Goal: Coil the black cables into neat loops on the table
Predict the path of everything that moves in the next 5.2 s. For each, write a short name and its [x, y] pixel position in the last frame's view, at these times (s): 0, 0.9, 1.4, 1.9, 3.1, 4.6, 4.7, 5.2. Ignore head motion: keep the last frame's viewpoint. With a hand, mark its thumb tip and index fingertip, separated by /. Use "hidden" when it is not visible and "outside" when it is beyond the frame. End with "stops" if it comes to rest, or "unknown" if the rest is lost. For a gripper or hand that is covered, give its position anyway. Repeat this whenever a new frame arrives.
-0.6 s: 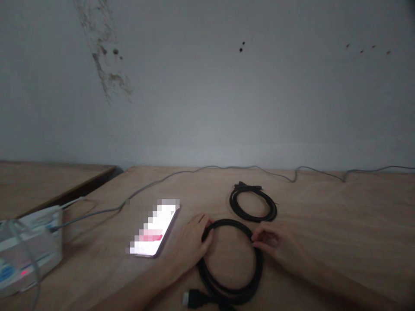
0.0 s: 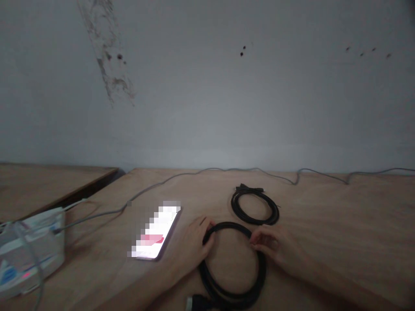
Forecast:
right hand: [253, 244]/[252, 246] [252, 250]/[254, 251] [251, 251]/[254, 254] [253, 250]/[258, 256] [252, 254]/[257, 258] [256, 246]/[266, 263] [256, 246]/[261, 260] [259, 249]/[261, 256]

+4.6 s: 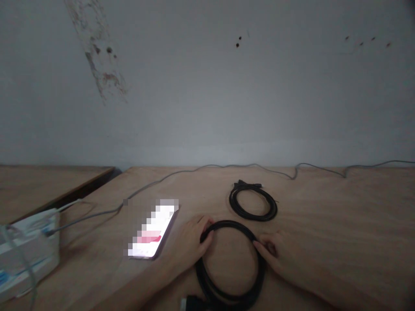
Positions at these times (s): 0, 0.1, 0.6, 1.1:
right hand: [253, 242]/[263, 259] [254, 243]/[259, 256] [257, 246]/[258, 252] [258, 249]/[259, 250]

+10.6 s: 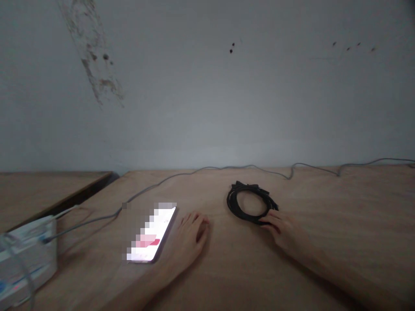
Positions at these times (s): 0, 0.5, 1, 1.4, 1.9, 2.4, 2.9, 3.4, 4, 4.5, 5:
large coiled black cable: [252, 206] [245, 225] [242, 234] [242, 233] [244, 238] [235, 272] [234, 275] stops
left hand: [206, 228]/[209, 226] [202, 218]/[205, 218] [213, 226]/[215, 222] [219, 233]/[217, 228] [216, 225]/[216, 226] [217, 236]/[216, 225] [213, 239]/[215, 232] [215, 241]/[219, 233] stops
right hand: [266, 223]/[258, 222] [273, 246]/[256, 245] [264, 264]/[251, 262] [260, 221]/[261, 213] [269, 224]/[261, 211] [260, 248]/[252, 235] [260, 246]/[251, 245] [256, 241]/[253, 242] [260, 242]/[248, 242] [260, 239]/[249, 237] [260, 241]/[255, 242]

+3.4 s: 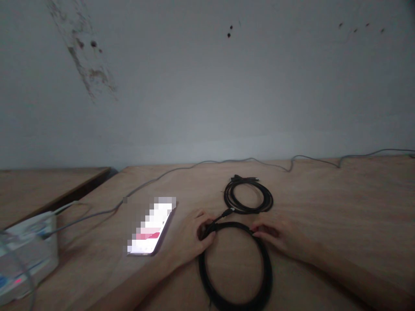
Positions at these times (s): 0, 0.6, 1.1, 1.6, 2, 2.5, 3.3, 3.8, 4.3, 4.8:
right hand: [255, 232]/[251, 234] [258, 234]/[247, 234] [259, 230]/[247, 229] [259, 233]/[254, 233] [254, 227]/[265, 238] [261, 230]/[263, 233] [259, 230]/[253, 233] [258, 228]/[261, 233] [262, 227]/[258, 227] [261, 231]/[250, 229]

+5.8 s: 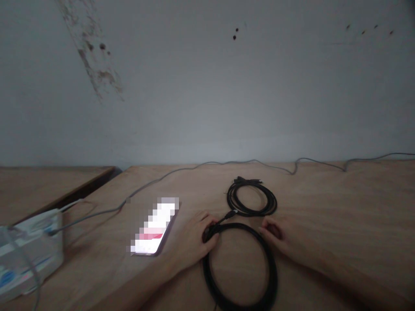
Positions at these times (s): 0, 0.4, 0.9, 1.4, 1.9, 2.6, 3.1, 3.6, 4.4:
thin black twist tie: [261, 229] [263, 237] [260, 220] [255, 223] [261, 227] [260, 227] [259, 226] [275, 233] hidden
left hand: [217, 236]/[221, 228] [218, 235]/[221, 228] [218, 235]/[222, 228] [216, 237]/[221, 229] [216, 237]/[221, 229] [216, 236]/[221, 228] [217, 235]/[221, 228] [215, 237]/[221, 228] [211, 232]/[207, 228]
right hand: [259, 226]/[263, 236] [256, 235]/[267, 247] [264, 217]/[269, 226] [261, 220]/[262, 227] [262, 229]/[268, 236] [264, 226]/[264, 230] [267, 224]/[265, 229] [280, 230]/[286, 239] [260, 242]/[254, 244]

